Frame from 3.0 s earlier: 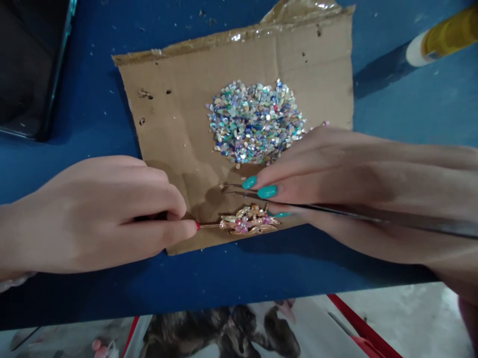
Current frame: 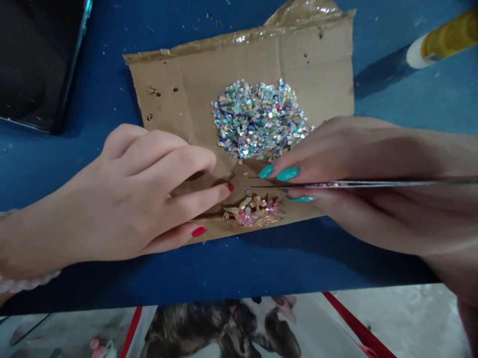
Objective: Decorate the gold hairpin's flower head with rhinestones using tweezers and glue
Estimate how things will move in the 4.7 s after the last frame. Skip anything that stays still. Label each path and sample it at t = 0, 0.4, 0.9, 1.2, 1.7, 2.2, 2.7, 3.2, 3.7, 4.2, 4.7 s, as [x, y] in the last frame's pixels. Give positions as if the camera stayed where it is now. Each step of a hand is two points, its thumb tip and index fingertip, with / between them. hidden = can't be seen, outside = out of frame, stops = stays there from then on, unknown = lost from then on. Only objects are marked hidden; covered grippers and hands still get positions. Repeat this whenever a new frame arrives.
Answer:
metal tweezers: hidden hidden hidden hidden hidden hidden hidden [360, 254] hidden [355, 250] [347, 204]
gold flower hairpin with pink rhinestones: [232, 214] [231, 223] [234, 228] [233, 226] [233, 226] [233, 226] [234, 226] [237, 228] [230, 228] stops
left hand: [189, 216]/[222, 190] [209, 208]/[217, 194] [213, 200]/[206, 200] [199, 176]/[196, 181] [193, 173]/[190, 186] [193, 174]/[199, 181] [215, 216]/[215, 213] [212, 234]/[218, 239] [206, 213]/[210, 220] [211, 228]/[214, 229] [192, 210]/[175, 217]
right hand: [297, 174]/[315, 187] [291, 210]/[288, 219] [282, 223]/[288, 232] [295, 216]/[301, 227] [295, 216]/[302, 234] [287, 225]/[287, 244] [290, 240]/[295, 246] [273, 263]/[277, 261] [286, 231]/[287, 237] [270, 249]/[274, 242] [269, 200]/[272, 213]

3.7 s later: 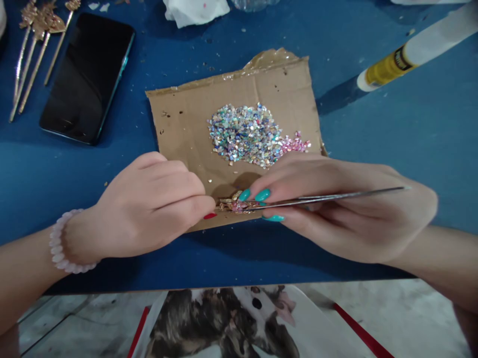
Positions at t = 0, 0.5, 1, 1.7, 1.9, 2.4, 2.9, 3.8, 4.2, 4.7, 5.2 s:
metal tweezers: [314, 200] [304, 213] [302, 185] [269, 178] [268, 179] [276, 184] [273, 181] [271, 183] [329, 192] [342, 197] [337, 202]
left hand: [204, 200]/[208, 208] [209, 213]/[212, 215] [193, 196]/[181, 207] [189, 191]/[166, 207] [192, 191]/[172, 203] [193, 191]/[200, 187] [193, 194]/[200, 189] [190, 189]/[200, 184] [189, 200]/[186, 202] [192, 198]/[181, 207] [189, 202]/[193, 199]
right hand: [261, 206]/[260, 209] [250, 221]/[253, 215] [251, 188]/[252, 196] [234, 181]/[232, 186] [234, 180]/[230, 186] [239, 184]/[235, 194] [238, 182]/[233, 189] [241, 182]/[233, 196] [275, 189]/[269, 198] [290, 191]/[288, 196] [299, 201]/[287, 198]

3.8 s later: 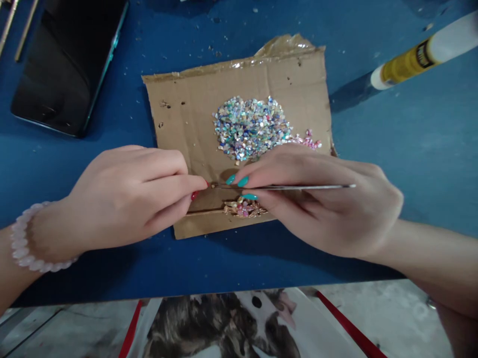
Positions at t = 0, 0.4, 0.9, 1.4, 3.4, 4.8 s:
metal tweezers: [285, 187] [354, 200] [366, 206] [359, 211] [380, 200] [341, 228]
left hand: [192, 190]/[202, 185] [190, 202]/[187, 204] [195, 201]/[180, 210] [191, 205]/[194, 201] [197, 202]/[184, 211] [191, 212]/[197, 206]
right hand: [249, 185]/[241, 200] [289, 193]/[281, 204] [303, 196]/[302, 201] [314, 208]/[300, 203] [309, 188]/[314, 197] [320, 215]/[299, 211]

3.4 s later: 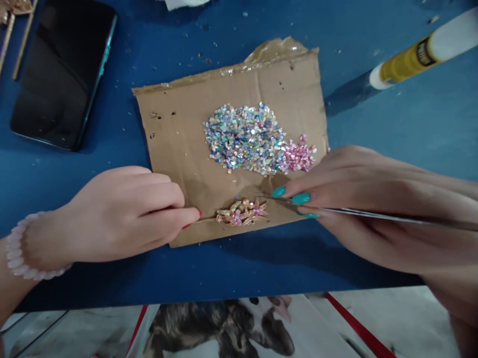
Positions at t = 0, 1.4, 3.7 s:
metal tweezers: [370, 215] [332, 241] [336, 180]
left hand: [189, 212]/[179, 219] [185, 222]/[192, 215] unknown
right hand: [301, 198]/[303, 210] [311, 227]/[291, 221] [277, 183]/[270, 192]

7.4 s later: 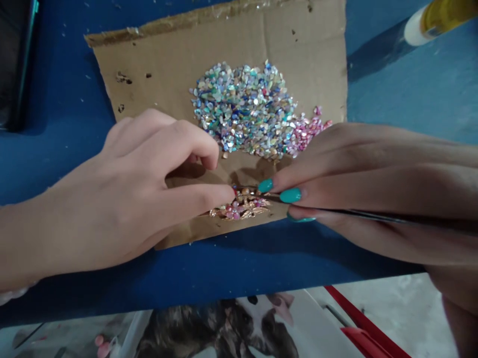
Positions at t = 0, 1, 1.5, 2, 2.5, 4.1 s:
gold flower hairpin with pink rhinestones: [219, 211] [225, 212] [224, 211] [224, 212] [227, 214] [230, 211]

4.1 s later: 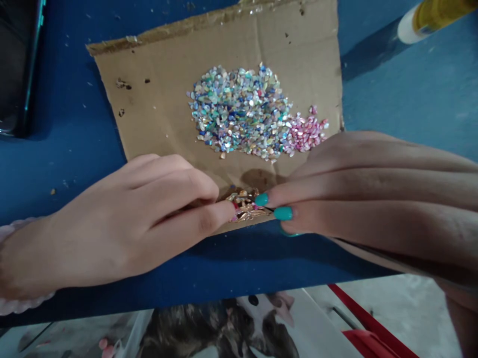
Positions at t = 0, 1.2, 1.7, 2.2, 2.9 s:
metal tweezers: hidden [370, 253] hidden hidden [405, 122]
gold flower hairpin with pink rhinestones: [228, 211] [224, 210] [224, 209] [218, 208] [199, 213]
left hand: [222, 210]/[215, 213] [206, 215]/[233, 207] [202, 216]/[232, 208] [196, 209]/[222, 202] [38, 68]/outside

